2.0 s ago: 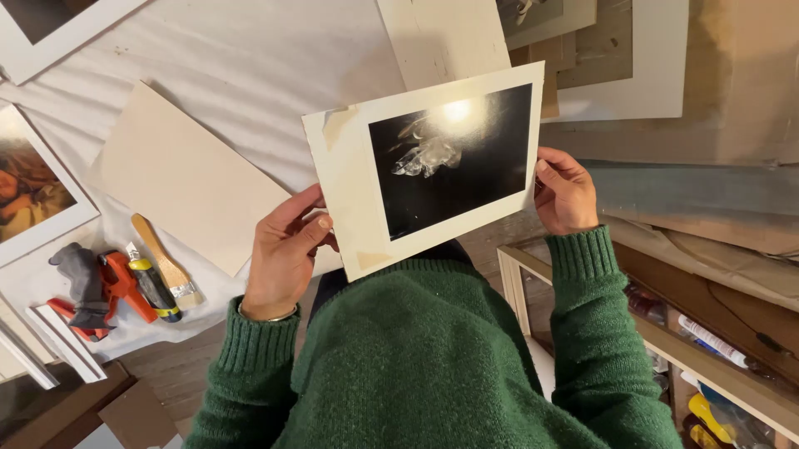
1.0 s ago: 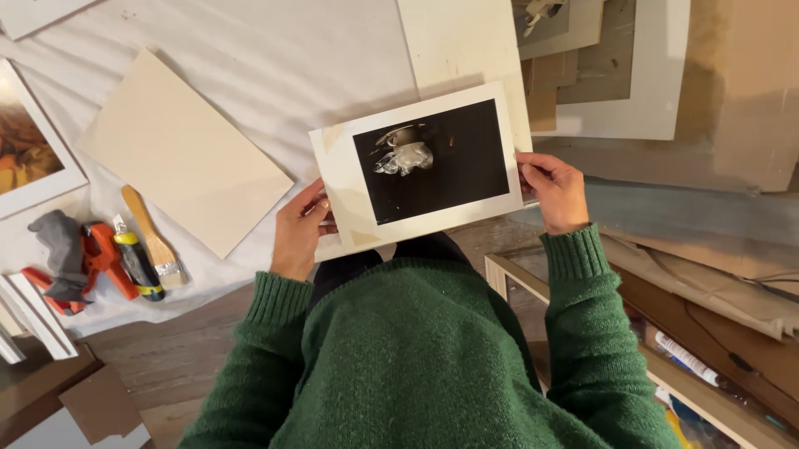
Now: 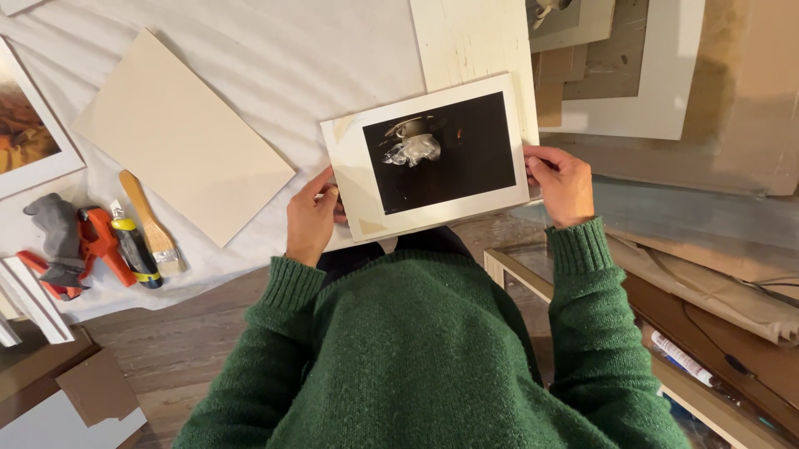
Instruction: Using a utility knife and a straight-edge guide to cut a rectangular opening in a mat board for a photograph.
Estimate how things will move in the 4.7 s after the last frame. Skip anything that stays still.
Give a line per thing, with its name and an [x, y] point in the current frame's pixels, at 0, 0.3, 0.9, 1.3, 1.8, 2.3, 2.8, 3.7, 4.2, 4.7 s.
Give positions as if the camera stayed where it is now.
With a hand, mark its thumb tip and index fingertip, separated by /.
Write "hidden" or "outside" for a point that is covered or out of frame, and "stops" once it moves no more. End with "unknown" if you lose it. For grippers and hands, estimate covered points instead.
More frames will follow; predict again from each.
dark photograph with white border: [428, 158] [426, 159] [425, 158] [426, 157] [427, 156] [425, 152] [425, 152] [424, 141] stops
cream mat board sheet: [184, 140] [184, 140] [184, 140] [184, 140] [184, 140] [184, 140] [184, 140] [184, 140] [148, 138] [99, 156]
left hand: [335, 190]/[334, 165] [334, 191]/[333, 168] [336, 191]/[336, 168] [338, 191]/[335, 166] [336, 192]/[335, 165] [336, 189]/[334, 163] [336, 190]/[333, 162] [330, 195]/[335, 191] [203, 223]/[191, 203] [97, 164]/[97, 150]
right hand: [532, 159]/[525, 150] [531, 159]/[524, 149] [530, 159]/[522, 149] [529, 157]/[523, 148] [527, 157]/[522, 146] [528, 157]/[523, 147] [527, 160]/[525, 148] [543, 154]/[541, 145] [263, 160]/[274, 141] [178, 253]/[145, 235]

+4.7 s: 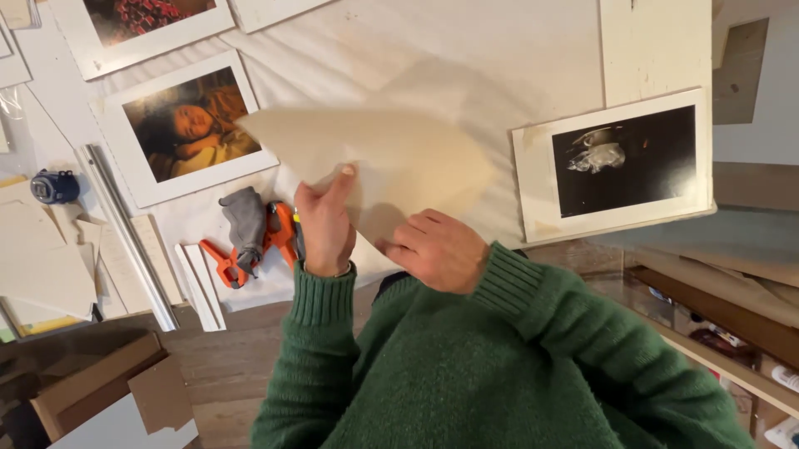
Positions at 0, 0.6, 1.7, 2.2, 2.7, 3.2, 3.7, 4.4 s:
cream mat board sheet: [375, 162] [479, 201] [503, 145] [531, 117] [695, 82] [656, 124] [589, 176] [629, 169]
left hand: [344, 169]/[341, 155] [436, 214]/[447, 207] [440, 155]/[443, 136] [481, 147]/[488, 139] [629, 239]/[620, 165] [476, 163]/[461, 133] [483, 174]/[483, 165] [515, 160]/[511, 161]
right hand: [402, 256]/[377, 237] [491, 141]/[506, 137] [551, 234]/[532, 227] [595, 208]/[609, 174] [659, 209]/[693, 134] [671, 193]/[657, 204] [640, 221]/[629, 215] [685, 222]/[676, 223]

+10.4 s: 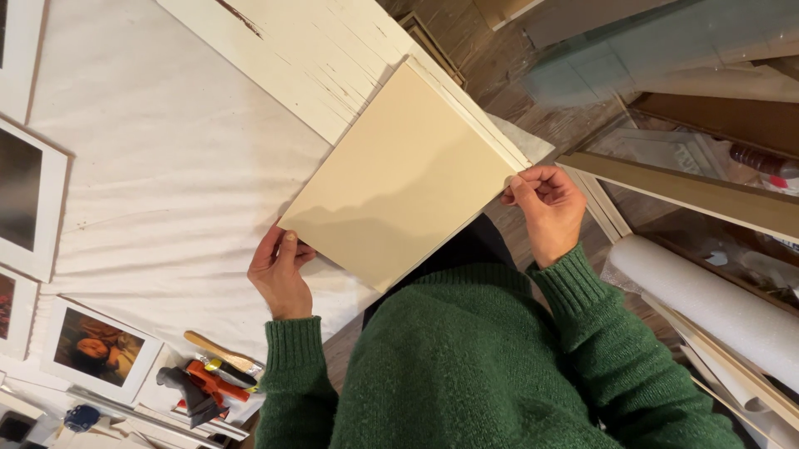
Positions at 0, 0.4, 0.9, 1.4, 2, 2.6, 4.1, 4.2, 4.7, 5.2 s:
cream mat board sheet: [398, 177] [399, 178] [397, 177] [395, 178] [395, 180] [418, 98] stops
long metal straight-edge: [137, 414] [137, 414] [137, 414] [137, 414] [137, 414] [137, 414] [103, 415] [110, 346] [143, 312] [321, 214]
left hand: [290, 233]/[286, 219] [290, 234]/[286, 220] [284, 236]/[280, 221] [400, 177]/[405, 150] [406, 128]/[395, 75] [398, 132]/[377, 76] outside [212, 421]/[196, 420] [273, 384]/[213, 317] [264, 198]/[276, 174]
right hand: [517, 181]/[521, 177] [518, 179]/[521, 176] [517, 179]/[523, 177] [515, 178]/[520, 178] [509, 181]/[514, 180] [519, 180]/[521, 183] [310, 355]/[315, 346] [290, 370]/[287, 347] [323, 310]/[334, 296] [505, 240]/[496, 243]

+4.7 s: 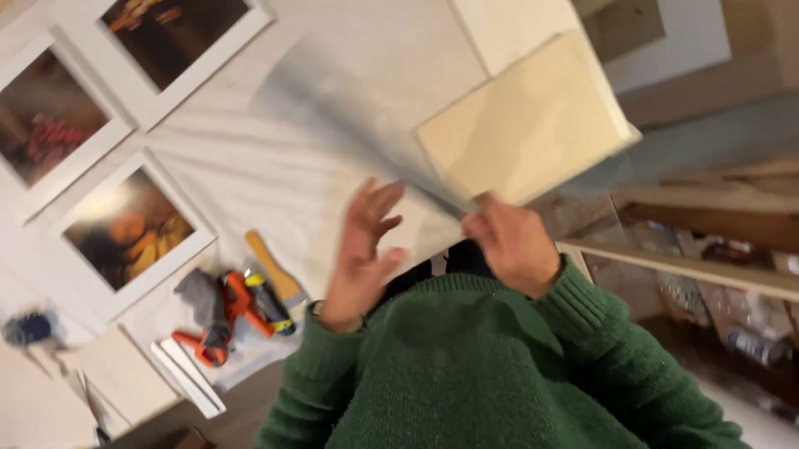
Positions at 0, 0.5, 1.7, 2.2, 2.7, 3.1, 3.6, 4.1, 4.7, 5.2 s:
long metal straight-edge: [368, 147] [493, 141] [604, 34] [601, 43] [600, 41] [600, 35] [600, 35] [592, 20] stops
yellow and black utility knife: [267, 302] [267, 302] [267, 302] [267, 302] [267, 263] [245, 244] [680, 141] [647, 175] [662, 163] [663, 157]
left hand: [416, 258]/[385, 188] [436, 126]/[447, 115] [294, 231]/[271, 225] [263, 272]/[245, 271] [279, 273]/[261, 285] [259, 250]/[251, 250] [643, 165]/[637, 144] [601, 92]/[603, 52] [606, 102]/[608, 49] [609, 101]/[604, 49]
right hand: [470, 214]/[472, 212] [575, 236]/[564, 240] [628, 151]/[614, 154] [625, 144]/[614, 153] [622, 148]/[612, 159] [620, 171]/[617, 182] [643, 149]/[642, 140] [616, 166]/[615, 166] [631, 156]/[631, 156] [633, 147]/[633, 147]

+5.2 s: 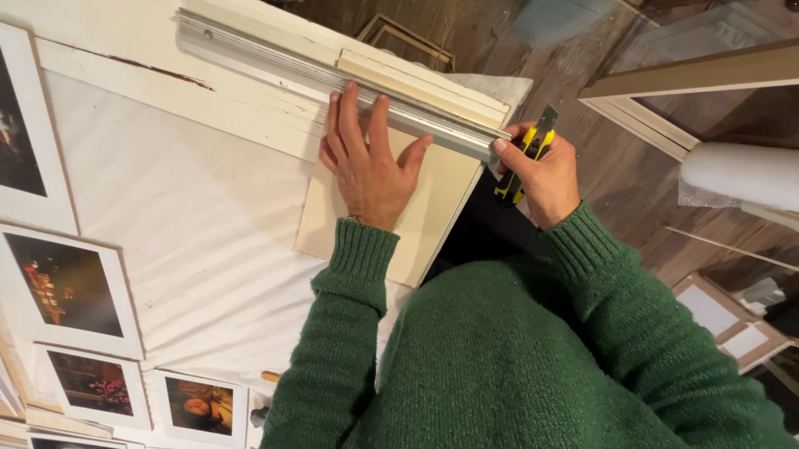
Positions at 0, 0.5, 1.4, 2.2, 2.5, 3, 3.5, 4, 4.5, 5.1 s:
yellow and black utility knife: [527, 157] [524, 158] [528, 136] [523, 139] stops
left hand: [429, 134]/[379, 98] [429, 136]/[378, 100] [305, 277]/[291, 273] [358, 281]/[361, 267] [360, 282]/[361, 267] [364, 281]/[361, 265] [360, 280]/[354, 261] [359, 273]/[360, 262] stops
right hand: [499, 146]/[504, 137] [506, 143]/[511, 135] [539, 156]/[536, 117] [538, 153]/[537, 114] stops

